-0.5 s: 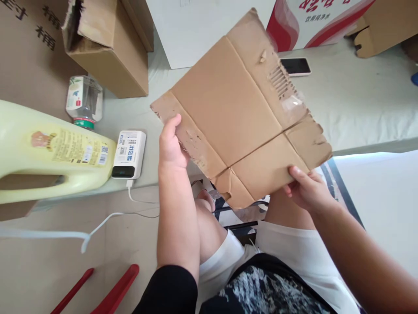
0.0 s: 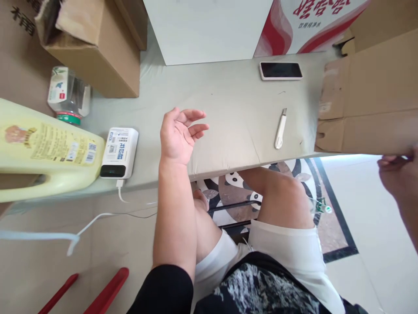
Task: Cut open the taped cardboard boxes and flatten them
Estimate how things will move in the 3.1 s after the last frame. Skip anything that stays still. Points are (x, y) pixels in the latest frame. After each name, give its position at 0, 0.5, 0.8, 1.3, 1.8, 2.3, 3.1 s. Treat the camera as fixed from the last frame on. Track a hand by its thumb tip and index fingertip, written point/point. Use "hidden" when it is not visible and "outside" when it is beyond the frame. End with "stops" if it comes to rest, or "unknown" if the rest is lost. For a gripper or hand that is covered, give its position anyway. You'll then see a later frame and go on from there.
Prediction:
flattened brown cardboard box: (372, 96) (354, 26) (354, 26) (354, 26) hidden hidden hidden
small brown cardboard box with torn flaps: (93, 48) (93, 48) (93, 48) (93, 48) (66, 50) (173, 102) (236, 110)
left hand: (174, 98)/(197, 114) (158, 87)/(187, 105) (154, 89)/(184, 108) (102, 106)/(131, 131) (74, 135)/(110, 138) (111, 112)/(133, 101) (182, 108)/(171, 90)
right hand: (397, 138)/outside (371, 69)/(369, 66) (331, 89)/(333, 85) (147, 97)/(127, 89) (129, 92)/(117, 56) (255, 139)/(251, 114) (256, 160)/(246, 150)

